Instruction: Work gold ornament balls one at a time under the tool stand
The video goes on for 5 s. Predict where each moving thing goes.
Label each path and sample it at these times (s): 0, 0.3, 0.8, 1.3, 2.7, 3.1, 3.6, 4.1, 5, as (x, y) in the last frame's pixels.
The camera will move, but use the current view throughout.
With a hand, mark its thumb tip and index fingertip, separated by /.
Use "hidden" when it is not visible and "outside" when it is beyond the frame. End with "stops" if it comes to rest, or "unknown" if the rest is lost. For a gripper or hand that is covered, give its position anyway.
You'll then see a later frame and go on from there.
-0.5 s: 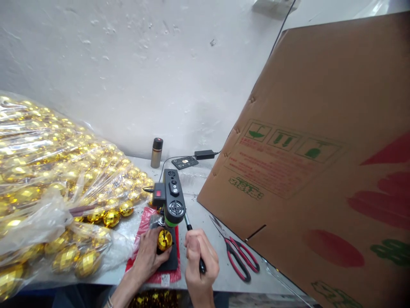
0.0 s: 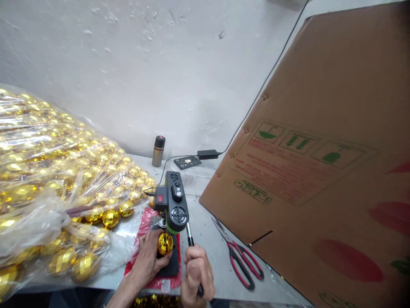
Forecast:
gold faceted ornament ball: (110, 218) (110, 218) (110, 218) (110, 218) hidden (116, 216) (150, 241) (161, 247) (165, 244)
black-handled drill press lever: (195, 261) (194, 262) (194, 262) (194, 261) (196, 253) (196, 253) (198, 253) (198, 255) (194, 259)
left hand: (167, 251)/(166, 236) (166, 252)/(166, 236) (166, 252)/(166, 236) (167, 251)/(166, 235) (124, 224)/(123, 216) (123, 215)/(120, 207) (154, 237)/(148, 228) (163, 250)/(162, 233) (168, 251)/(166, 238)
right hand: (196, 263)/(183, 274) (195, 266)/(181, 275) (196, 267)/(181, 276) (197, 270)/(180, 276) (194, 247)/(186, 268) (193, 248)/(187, 270) (196, 247)/(188, 270) (196, 249)/(187, 270) (195, 264)/(182, 280)

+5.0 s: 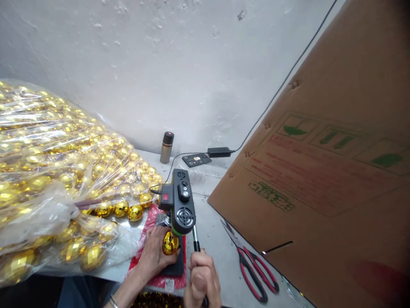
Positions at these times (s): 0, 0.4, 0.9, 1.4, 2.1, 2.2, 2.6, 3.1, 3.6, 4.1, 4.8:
gold faceted ornament ball: (135, 212) (135, 212) (135, 212) (135, 212) (135, 212) (135, 212) (136, 220) (152, 236) (164, 249) (169, 246) (169, 246)
black-handled drill press lever: (200, 264) (200, 265) (199, 265) (193, 264) (204, 260) (204, 260) (204, 259) (210, 253) (209, 258) (207, 261) (201, 262)
left hand: (174, 249)/(172, 236) (174, 249)/(173, 235) (174, 248)/(172, 236) (176, 248)/(173, 236) (152, 237)/(148, 219) (145, 215)/(142, 206) (143, 217)/(143, 207) (158, 220)/(158, 217) (170, 250)/(169, 230) (174, 248)/(174, 232) (174, 250)/(174, 233)
right hand: (201, 270)/(186, 284) (200, 272)/(185, 284) (199, 274)/(185, 281) (195, 276)/(180, 281) (200, 253)/(191, 275) (200, 253)/(191, 275) (199, 253)/(191, 274) (205, 238)/(197, 262) (206, 244)/(195, 265) (203, 253)/(194, 276) (200, 269)/(187, 281)

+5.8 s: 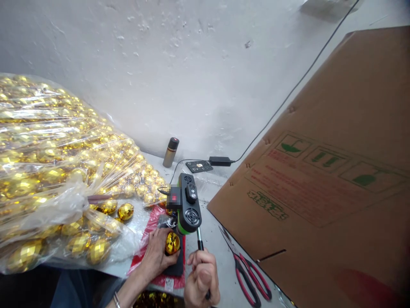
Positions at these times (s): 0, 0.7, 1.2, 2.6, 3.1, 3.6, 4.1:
gold faceted ornament ball: (172, 243) (172, 243) (165, 287) hidden hidden hidden hidden
gold faceted ornament ball: (126, 211) (126, 211) (126, 211) (157, 233) (169, 238) (173, 244) (173, 243)
black-handled drill press lever: (203, 261) (197, 261) (208, 257) (211, 253) (211, 255) (213, 253) (211, 256)
left hand: (173, 252)/(174, 234) (174, 251)/(175, 234) (162, 265)/(160, 235) (160, 225)/(159, 223) (168, 245)/(167, 225) (168, 251)/(172, 230) (172, 248)/(172, 232)
right hand: (203, 269)/(189, 277) (199, 266)/(186, 277) (204, 250)/(196, 264) (208, 243)/(197, 258) (208, 247)/(197, 265) (211, 243)/(199, 260) (208, 249)/(198, 269)

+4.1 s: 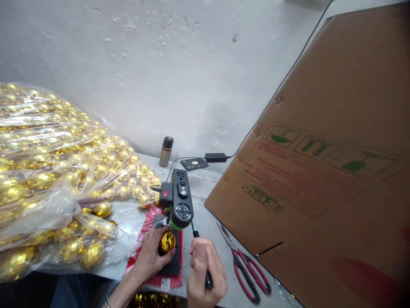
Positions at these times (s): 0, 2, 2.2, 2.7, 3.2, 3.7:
gold faceted ornament ball: (167, 242) (168, 243) (168, 244) (168, 245) (161, 247) outside
black-handled drill press lever: (202, 252) (194, 259) (194, 260) (187, 263) (203, 250) (198, 253)
left hand: (170, 248)/(170, 232) (169, 252)/(168, 238) (169, 252)/(168, 238) (169, 252)/(167, 238) (165, 254)/(161, 235) outside/(143, 307)
right hand: (199, 245)/(189, 266) (195, 267)/(182, 278) (193, 269)/(180, 278) (188, 270)/(175, 275) (200, 235)/(191, 256) (193, 244)/(185, 262)

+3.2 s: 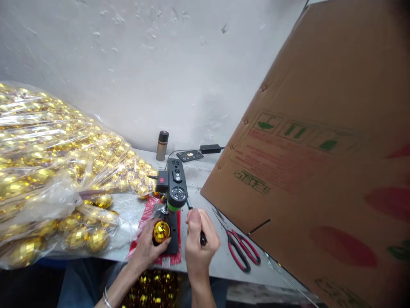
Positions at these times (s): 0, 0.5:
gold faceted ornament ball: (161, 232) (144, 307)
left hand: (165, 239)/(161, 223) outside/(148, 287)
right hand: (194, 212)/(186, 230) (188, 220)/(181, 237)

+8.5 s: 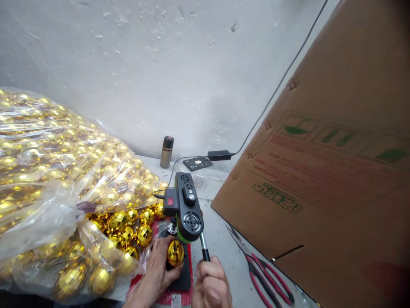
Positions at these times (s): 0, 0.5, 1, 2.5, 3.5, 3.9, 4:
gold faceted ornament ball: hidden hidden (201, 236) (171, 281) (175, 251) stops
black-handled drill press lever: hidden (209, 270) (209, 272) (214, 249) (216, 264) (209, 272) (209, 272)
left hand: (176, 262)/(176, 240) (178, 262)/(176, 240) (175, 259)/(175, 237) (173, 290)/(174, 259) (177, 257)/(173, 236) (177, 259)/(174, 240) (177, 260)/(174, 240)

